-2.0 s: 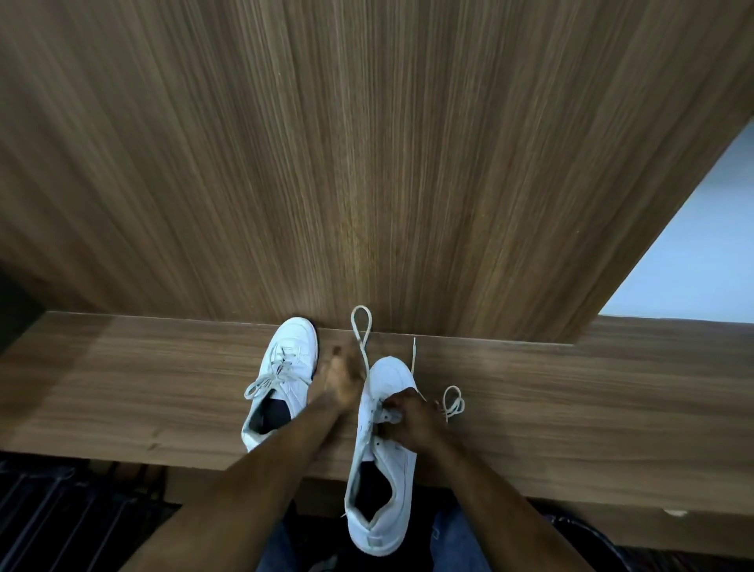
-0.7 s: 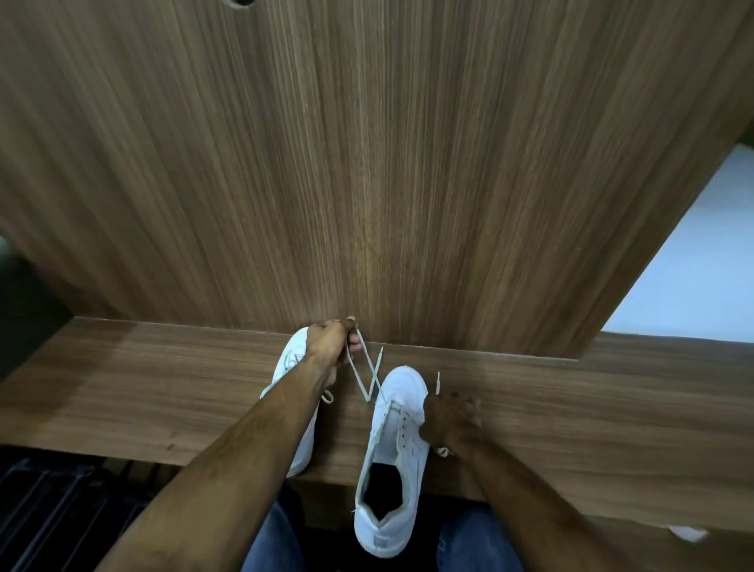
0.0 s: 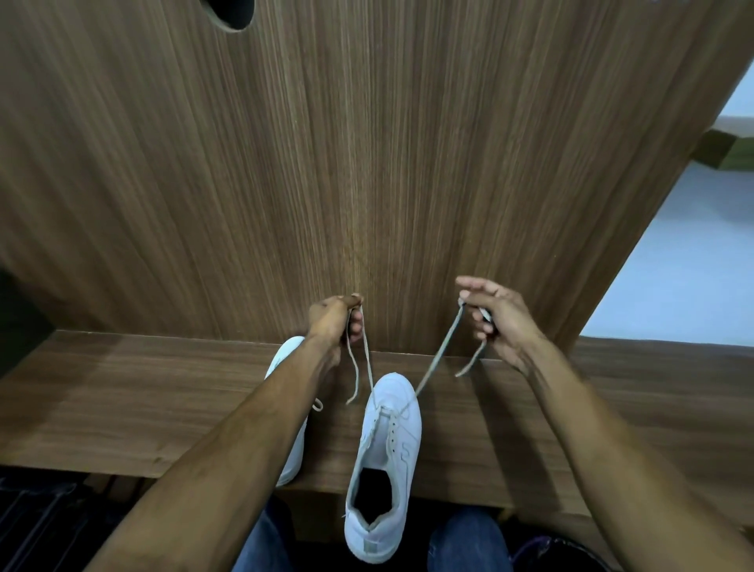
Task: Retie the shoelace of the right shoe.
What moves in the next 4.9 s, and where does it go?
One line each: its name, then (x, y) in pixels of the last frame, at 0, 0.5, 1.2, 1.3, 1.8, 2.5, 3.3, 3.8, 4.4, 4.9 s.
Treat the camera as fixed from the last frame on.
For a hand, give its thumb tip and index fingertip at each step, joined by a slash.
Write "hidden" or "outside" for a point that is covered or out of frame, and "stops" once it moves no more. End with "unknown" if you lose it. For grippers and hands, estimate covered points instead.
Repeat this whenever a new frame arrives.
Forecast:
white shoelace: (406, 406) (406, 414) (401, 381) (402, 377) (417, 398) (412, 347) (388, 405) (380, 410) (373, 405) (361, 377)
left hand: (358, 300)/(365, 301) (374, 261)/(383, 264) (391, 218)/(398, 220) (402, 209)/(411, 213) (379, 297)/(369, 280) (354, 388)/(357, 403) (390, 404)/(395, 403) (368, 423)/(370, 434) (363, 422)/(363, 427) (302, 297)/(313, 294)
right hand: (461, 297)/(454, 284) (494, 228)/(490, 218) (435, 198)/(423, 190) (426, 185)/(414, 178) (428, 260)/(418, 248) (468, 315)/(467, 295) (397, 421)/(385, 409) (388, 417)/(382, 427) (380, 415)/(373, 419) (386, 424)/(408, 445)

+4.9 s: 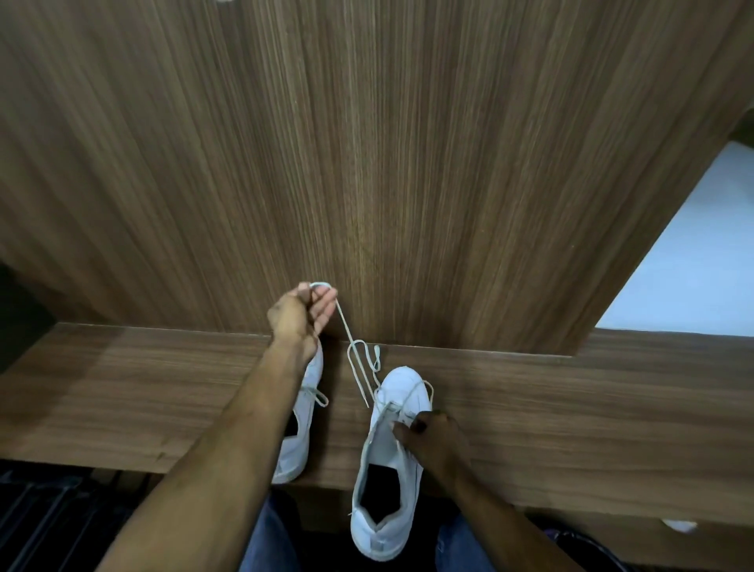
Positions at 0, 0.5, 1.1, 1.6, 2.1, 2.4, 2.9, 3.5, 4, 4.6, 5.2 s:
white shoelace: (368, 375) (375, 383) (368, 364) (365, 371) (371, 366) (372, 364) (390, 373) (392, 368) (385, 375) (380, 372) (373, 377)
left hand: (305, 292)/(316, 289) (382, 412)/(383, 415) (328, 302)/(330, 293) (375, 400)/(372, 410) (386, 395)/(379, 402) (400, 366)/(400, 366) (427, 301)/(422, 314) (425, 384)/(432, 391) (363, 362)/(353, 370) (379, 392)/(394, 385) (398, 419)/(403, 418)
right hand: (393, 422)/(417, 444) (392, 421)/(417, 448) (396, 424)/(412, 453) (394, 423)/(417, 453) (396, 425)/(417, 455) (399, 425)/(417, 449) (412, 341)/(409, 343) (427, 342)/(423, 351) (437, 376)/(436, 379) (384, 435)/(399, 427) (420, 440)/(408, 444)

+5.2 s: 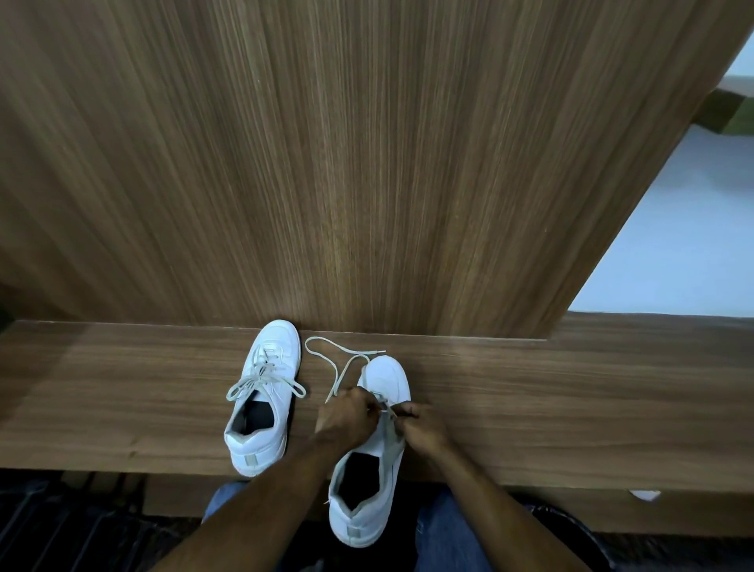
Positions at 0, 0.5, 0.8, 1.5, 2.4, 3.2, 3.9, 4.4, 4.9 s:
white shoelace: (350, 366) (351, 364) (350, 365) (397, 393) (408, 388) (405, 385) (385, 395) (386, 398) (398, 403)
left hand: (376, 406)/(381, 405) (374, 404)/(374, 404) (377, 405)/(380, 403) (369, 409)/(360, 407) (364, 406)/(359, 409) (363, 405)/(355, 408) (360, 405)/(356, 408) (353, 401)/(346, 398) (347, 395)/(347, 394)
right hand: (398, 426)/(386, 430) (397, 426)/(382, 422) (392, 422)/(382, 413) (485, 350)/(482, 336) (492, 310)/(490, 309) (445, 354)/(435, 356) (395, 409)/(391, 374) (408, 406)/(405, 408) (421, 413)/(409, 407)

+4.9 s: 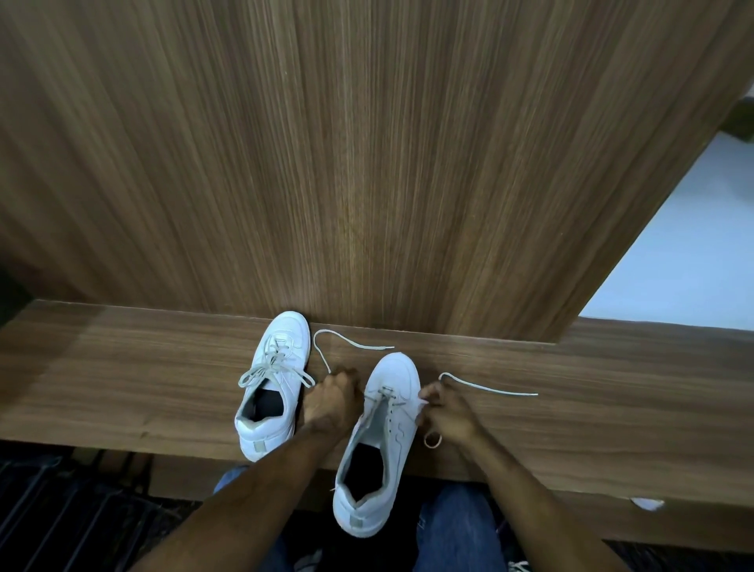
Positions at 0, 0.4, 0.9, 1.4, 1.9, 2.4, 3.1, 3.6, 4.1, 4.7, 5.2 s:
white shoelace: (406, 399) (420, 381) (403, 385) (400, 378) (379, 394) (376, 401) (373, 404) (361, 394) (357, 383) (351, 361) (352, 372)
left hand: (356, 387)/(356, 387) (427, 394)/(431, 392) (360, 362)/(350, 377) (367, 377)/(356, 391) (387, 390)/(383, 397) (360, 410)/(345, 426) (358, 411)/(360, 420) (348, 385)/(358, 391) (345, 380)/(348, 385) (324, 295)/(325, 294) (365, 392)/(365, 401)
right hand: (429, 410)/(417, 402) (419, 349)/(415, 334) (467, 390)/(465, 377) (447, 373)/(440, 375) (390, 395)/(380, 393) (393, 405)/(388, 413) (383, 409)/(374, 414) (377, 414)/(384, 403) (378, 422)/(390, 431) (367, 435)/(382, 426) (370, 437)/(388, 442)

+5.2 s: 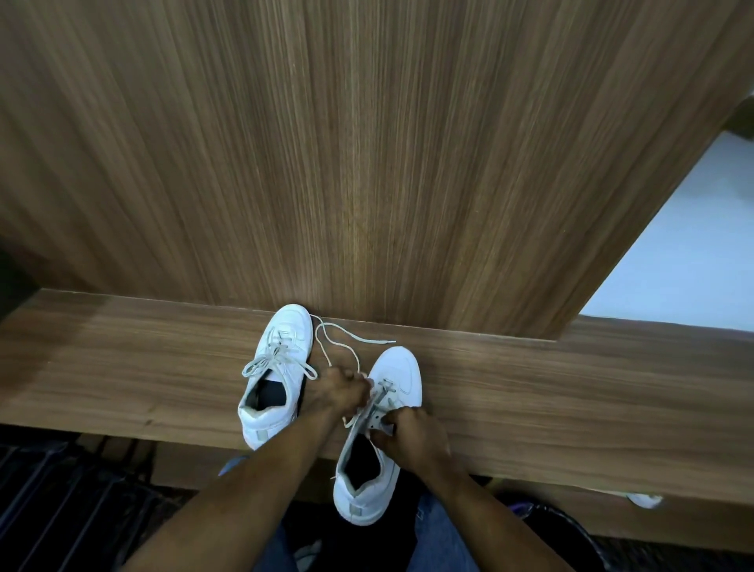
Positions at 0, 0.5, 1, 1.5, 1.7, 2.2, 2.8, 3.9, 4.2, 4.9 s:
white shoelace: (353, 363) (352, 364) (342, 372) (341, 368) (356, 371) (379, 364) (382, 371) (388, 386) (388, 378) (374, 367)
left hand: (366, 384)/(366, 393) (352, 361)/(349, 367) (371, 393)/(362, 403) (365, 388)/(358, 397) (365, 370)/(371, 377) (363, 355)/(360, 366) (358, 366)/(359, 376) (323, 345)/(317, 357) (405, 354)/(405, 380) (325, 296)/(333, 298)
right hand: (370, 428)/(388, 433) (368, 428)/(383, 432) (369, 429)/(384, 422) (370, 431)/(381, 421) (381, 416)/(380, 412) (427, 372)/(419, 373) (425, 369)/(416, 375) (453, 385)/(451, 389) (405, 374)/(400, 383) (448, 414)/(441, 419)

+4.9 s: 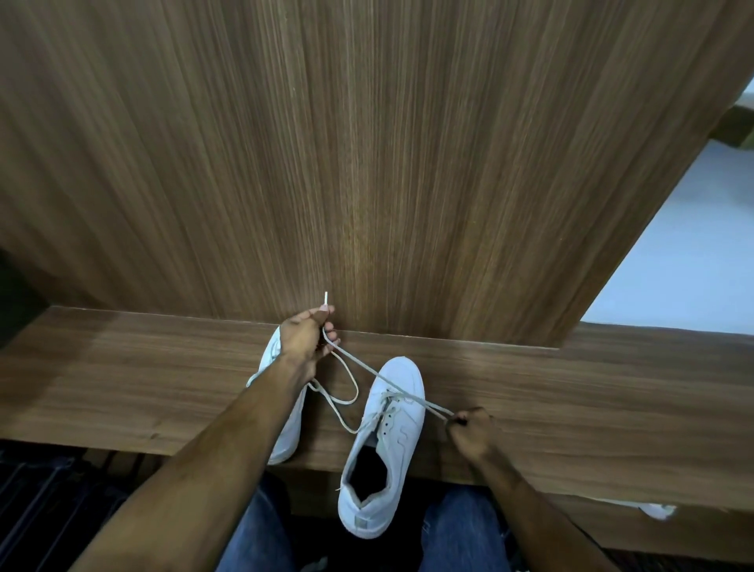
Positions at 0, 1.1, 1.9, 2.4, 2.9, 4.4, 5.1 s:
white shoelace: (377, 377) (382, 392) (383, 393) (383, 393) (418, 398) (391, 403) (389, 407)
left hand: (327, 308)/(335, 310) (386, 409)/(388, 408) (386, 417)/(387, 411) (393, 407)/(390, 407) (381, 414)/(360, 392) (377, 411)/(367, 414) (367, 425)/(370, 424)
right hand: (452, 424)/(445, 430) (389, 436)/(391, 428) (413, 447)/(395, 432) (407, 421)/(396, 423) (499, 360)/(491, 354) (403, 415)/(396, 413) (403, 421)/(398, 420)

